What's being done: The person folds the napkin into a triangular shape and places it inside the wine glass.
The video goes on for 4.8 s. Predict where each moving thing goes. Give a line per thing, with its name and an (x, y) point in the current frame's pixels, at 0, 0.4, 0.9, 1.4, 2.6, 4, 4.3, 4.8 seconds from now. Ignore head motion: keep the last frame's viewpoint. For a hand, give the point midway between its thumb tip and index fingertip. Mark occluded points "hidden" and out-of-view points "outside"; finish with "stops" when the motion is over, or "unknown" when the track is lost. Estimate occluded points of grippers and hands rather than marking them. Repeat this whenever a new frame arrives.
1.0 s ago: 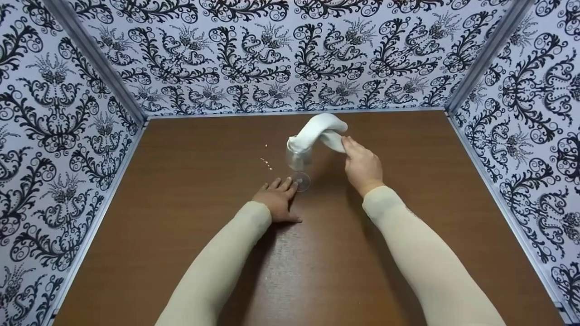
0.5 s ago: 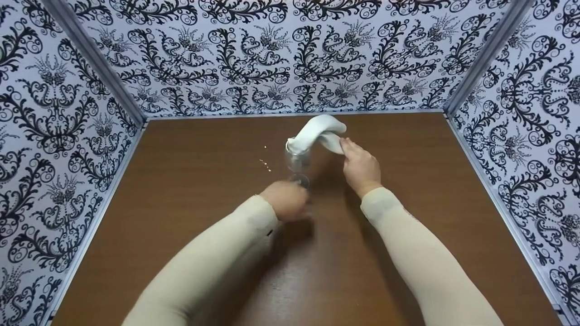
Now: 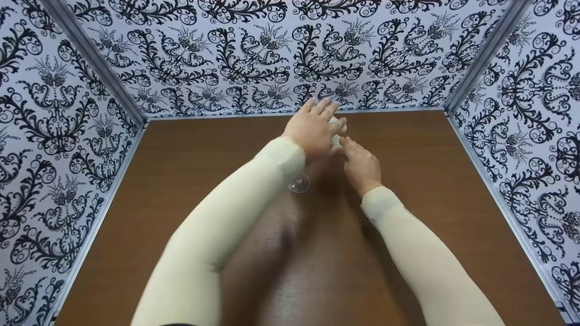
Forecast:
white cloth napkin: (336, 139) (341, 128) (339, 131) (335, 141) (294, 135) (296, 146) stops
left hand: (348, 136) (347, 141) (344, 142) (332, 122) (288, 101) (253, 123) (251, 135) (256, 149)

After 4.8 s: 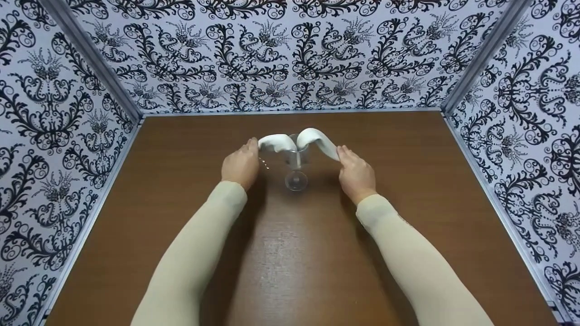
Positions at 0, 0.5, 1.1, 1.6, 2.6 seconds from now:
left hand: (254, 147) (264, 162) (273, 170) stops
right hand: (343, 159) (338, 164) (333, 167) (331, 167) (328, 169)

